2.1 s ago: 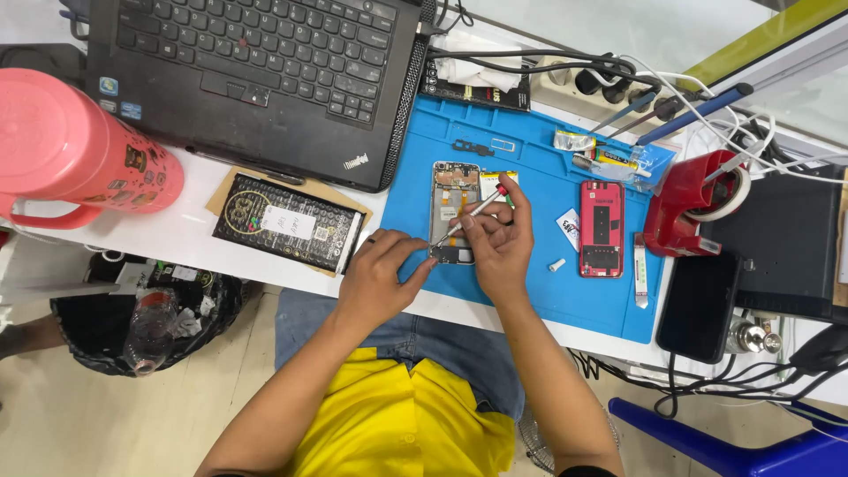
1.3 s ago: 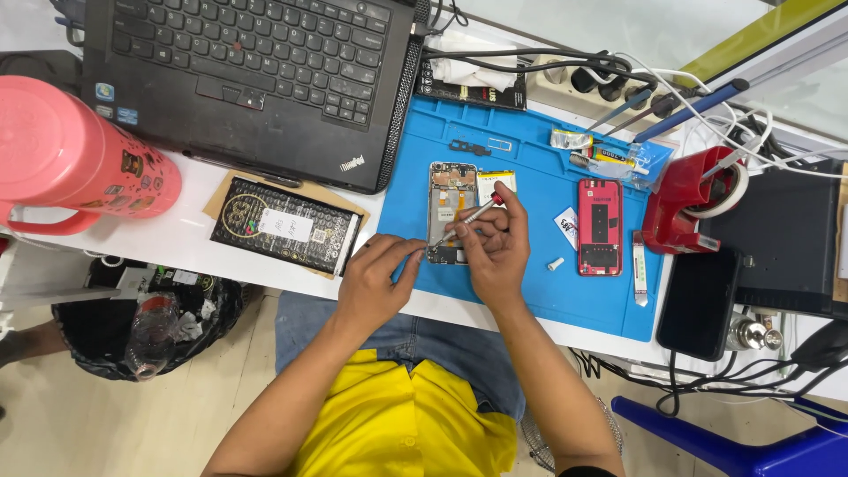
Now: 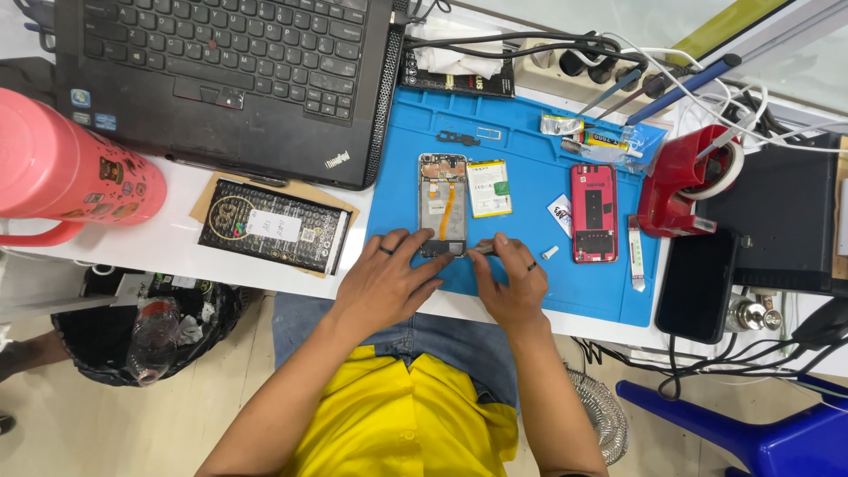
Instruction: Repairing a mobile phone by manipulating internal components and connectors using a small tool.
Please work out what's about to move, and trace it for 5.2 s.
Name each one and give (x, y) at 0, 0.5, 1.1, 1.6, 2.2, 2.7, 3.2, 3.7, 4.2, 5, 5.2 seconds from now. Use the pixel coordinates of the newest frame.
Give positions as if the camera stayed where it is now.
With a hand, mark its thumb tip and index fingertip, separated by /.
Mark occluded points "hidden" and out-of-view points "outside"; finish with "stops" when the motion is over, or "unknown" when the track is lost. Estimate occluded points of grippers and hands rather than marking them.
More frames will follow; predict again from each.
silver precision screwdriver with red cap: (482, 248) (491, 248) (477, 250) (482, 250) (479, 249) (484, 246) (498, 224) (498, 222) (504, 227) (504, 232) (502, 237)
right hand: (478, 252)/(498, 232) (485, 250)/(517, 224) (478, 257)/(483, 235) (478, 253)/(492, 236) (472, 255)/(490, 232) (484, 255)/(498, 226) (494, 230)/(528, 187) (495, 227)/(528, 186) (500, 234)/(542, 195) (500, 240)/(541, 206) (499, 244)/(538, 212)

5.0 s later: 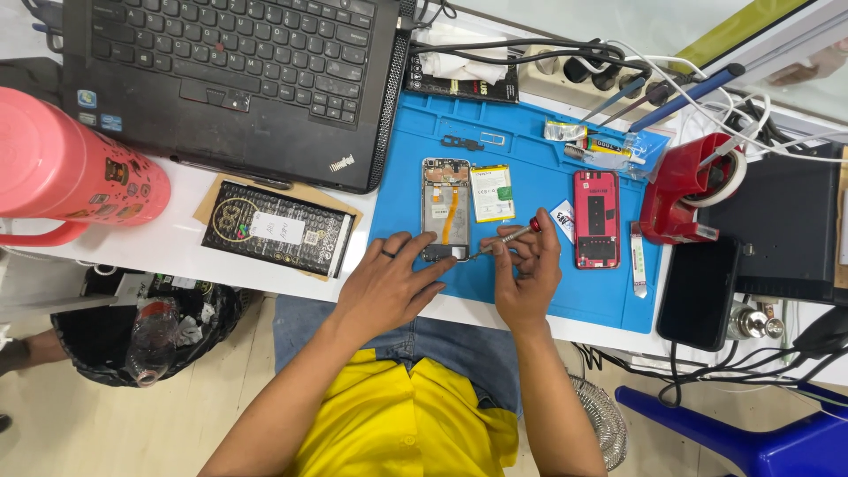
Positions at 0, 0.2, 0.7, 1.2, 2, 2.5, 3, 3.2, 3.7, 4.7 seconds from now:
silver precision screwdriver with red cap: (506, 237) (504, 242) (509, 243) (493, 251) (482, 253) (511, 227) (503, 226) (501, 227) (488, 240) (466, 251)
right hand: (502, 245)/(544, 212) (501, 249)/(540, 218) (504, 250)/(549, 223) (489, 258)/(520, 231) (484, 262)/(502, 239) (509, 234)/(548, 194) (503, 232)/(536, 190) (500, 234)/(532, 191) (480, 249)/(517, 216) (463, 256)/(477, 228)

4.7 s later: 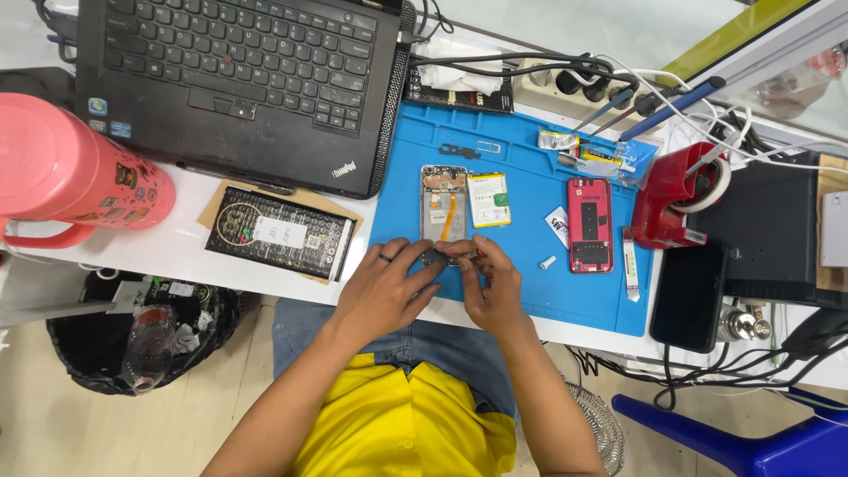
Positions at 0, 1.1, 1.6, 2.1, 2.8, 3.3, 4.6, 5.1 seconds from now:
silver precision screwdriver with red cap: (465, 254) (468, 256) (461, 260) (469, 257) (465, 256) (493, 237) stops
left hand: (437, 285)/(442, 267) (438, 284)/(442, 268) (438, 284)/(443, 268) (437, 285)/(442, 268) (438, 285)/(441, 270) (437, 283)/(442, 266) (426, 270)/(430, 254) (427, 270)/(433, 254)
right hand: (462, 259)/(476, 232) (463, 260)/(478, 235) (458, 264)/(461, 240) (463, 261)/(476, 240) (463, 263)/(473, 240) (489, 245)/(520, 208) (486, 245)/(519, 198) (488, 246)/(526, 202)

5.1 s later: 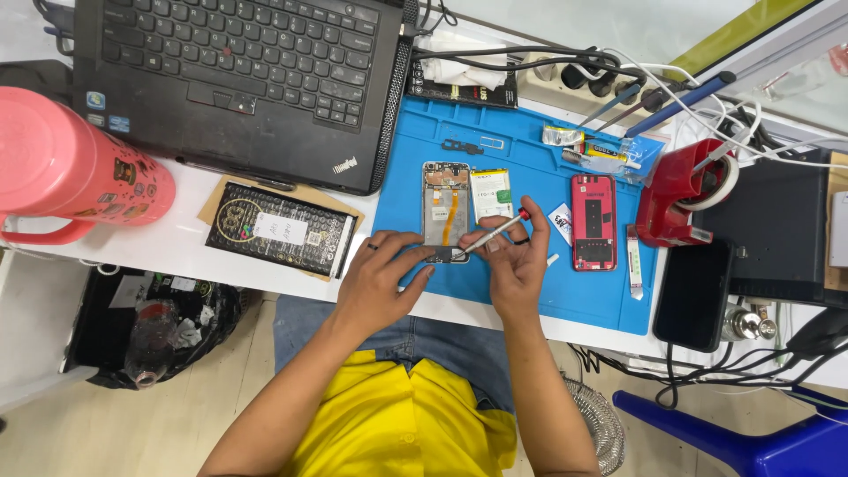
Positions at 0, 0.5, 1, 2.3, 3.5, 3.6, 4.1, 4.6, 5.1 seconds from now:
silver precision screwdriver with red cap: (497, 231) (497, 236) (508, 251) (537, 241) (499, 237) (492, 244) (468, 257) (502, 240) (491, 227)
left hand: (429, 266)/(435, 251) (447, 257)/(455, 251) (448, 250)/(457, 250) (437, 125)/(446, 129) (425, 262)/(427, 253) stops
right hand: (490, 242)/(529, 198) (494, 247)/(536, 206) (498, 259)/(553, 231) (530, 245)/(591, 234) (493, 244)/(533, 209) (485, 253)/(522, 218) (472, 261)/(488, 235) (493, 248)/(532, 219) (488, 237)/(518, 195)

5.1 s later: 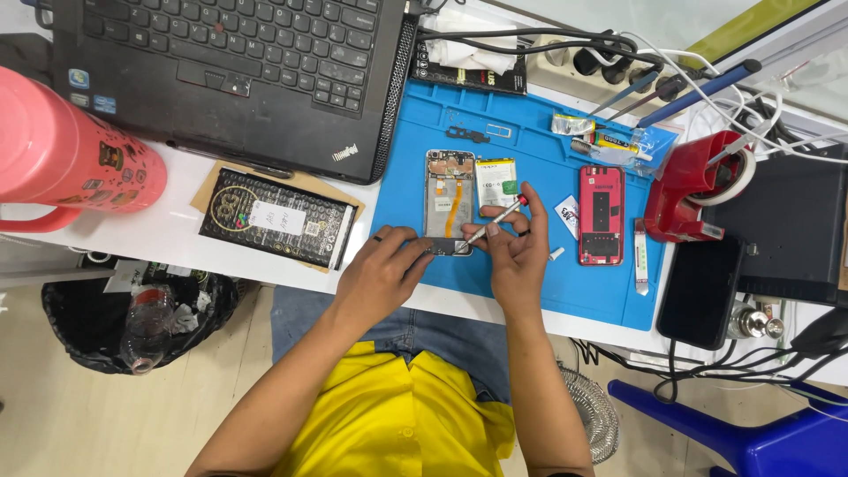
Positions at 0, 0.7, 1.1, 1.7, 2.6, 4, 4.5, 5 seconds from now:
silver precision screwdriver with red cap: (497, 220) (468, 245) (459, 249) (460, 247) (460, 249) (479, 226) (482, 224) (493, 225)
right hand: (493, 229)/(527, 187) (470, 252)/(494, 222) (457, 252)/(468, 228) (462, 250)/(466, 227) (459, 254)/(467, 227) (476, 233)/(511, 186) (481, 232)/(516, 184) (489, 232)/(526, 191)

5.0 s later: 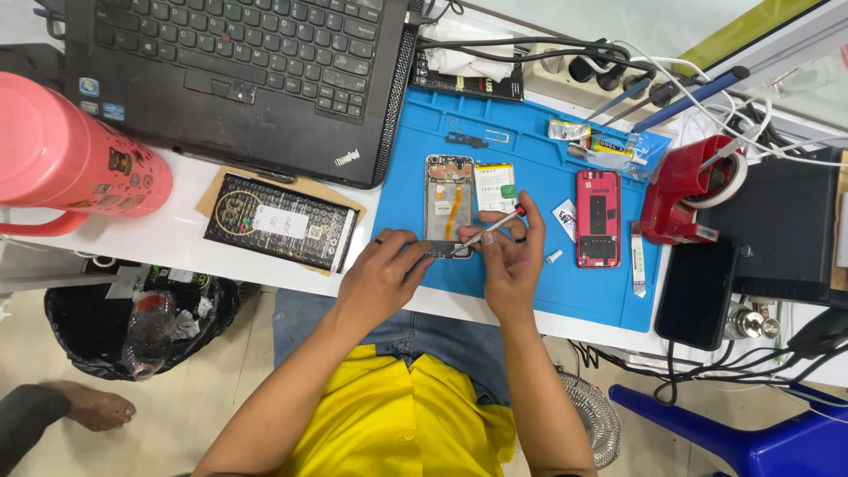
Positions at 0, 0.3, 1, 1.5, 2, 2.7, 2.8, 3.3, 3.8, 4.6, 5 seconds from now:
silver precision screwdriver with red cap: (492, 228) (494, 239) (479, 252) (492, 224) (490, 222) (501, 222) (503, 226) (451, 258) (446, 251) (443, 247) (446, 261)
right hand: (488, 235)/(523, 194) (490, 249)/(524, 215) (476, 260)/(504, 233) (486, 235)/(521, 190) (481, 232)/(518, 188) (496, 231)/(535, 190) (500, 233)/(540, 191) (449, 258)/(449, 253) stops

